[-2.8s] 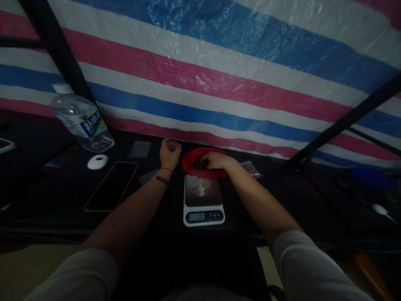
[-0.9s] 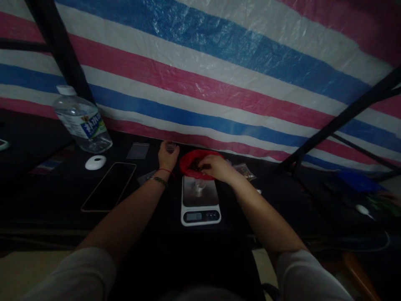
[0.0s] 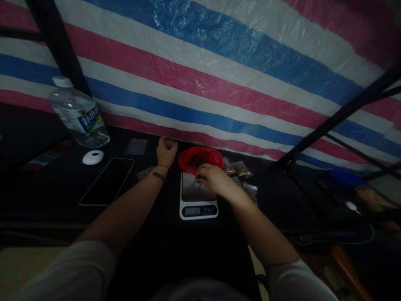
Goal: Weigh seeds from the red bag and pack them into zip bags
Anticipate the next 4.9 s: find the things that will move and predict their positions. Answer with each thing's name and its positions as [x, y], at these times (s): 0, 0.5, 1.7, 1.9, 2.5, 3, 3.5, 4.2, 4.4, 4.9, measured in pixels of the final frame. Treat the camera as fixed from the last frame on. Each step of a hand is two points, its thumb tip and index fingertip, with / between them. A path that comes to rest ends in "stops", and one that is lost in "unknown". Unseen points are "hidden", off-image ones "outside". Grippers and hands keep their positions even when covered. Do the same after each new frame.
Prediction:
right hand: [199, 180]/[195, 179] [200, 180]/[195, 180] [205, 177]/[200, 178] [199, 177]/[194, 177] [199, 177]/[196, 177] [205, 166]/[204, 165] [207, 167]/[201, 164] [204, 164]/[199, 164] stops

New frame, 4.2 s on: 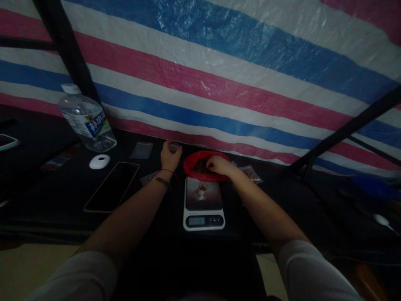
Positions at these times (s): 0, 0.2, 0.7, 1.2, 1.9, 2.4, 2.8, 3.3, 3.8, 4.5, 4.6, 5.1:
right hand: [210, 169]/[205, 168] [208, 169]/[204, 165] [208, 171]/[202, 168] [208, 170]/[203, 169] [210, 169]/[204, 167] [210, 168]/[205, 167] [209, 168]/[204, 168] [204, 187]/[201, 188] [202, 187]/[197, 186] [214, 168]/[207, 167] [210, 168]/[205, 166] [202, 170]/[196, 170]

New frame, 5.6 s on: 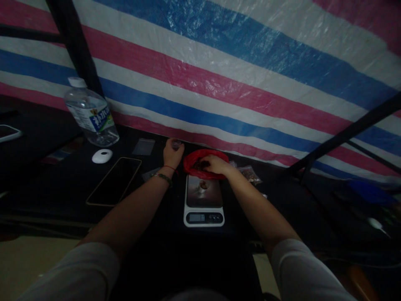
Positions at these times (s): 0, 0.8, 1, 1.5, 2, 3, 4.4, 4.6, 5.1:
right hand: [205, 168]/[199, 163] [205, 167]/[200, 167] [204, 169]/[199, 166] [205, 169]/[198, 168] [205, 168]/[201, 166] [207, 166]/[203, 163] [208, 184]/[202, 187] [209, 181]/[203, 183] [210, 161]/[205, 159]

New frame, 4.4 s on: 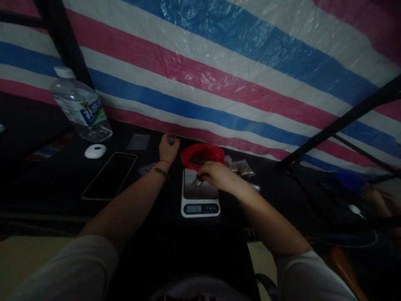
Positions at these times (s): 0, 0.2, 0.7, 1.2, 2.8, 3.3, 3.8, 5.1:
right hand: [204, 176]/[199, 179] [205, 174]/[200, 176] [206, 155]/[201, 154] [166, 189]/[166, 190] [202, 181]/[203, 177] [209, 169]/[206, 169] [196, 160]/[194, 156] [200, 159]/[197, 158]

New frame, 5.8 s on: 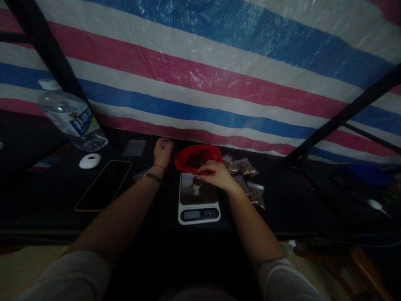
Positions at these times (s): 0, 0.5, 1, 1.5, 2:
left hand: [172, 143]/[169, 141] [172, 143]/[170, 141] [173, 143]/[170, 142] [172, 143]/[170, 141] [183, 149]/[182, 147]
right hand: [198, 177]/[197, 174] [199, 177]/[197, 176] [208, 164]/[204, 166] [210, 164]/[210, 169] [204, 171]/[203, 174]

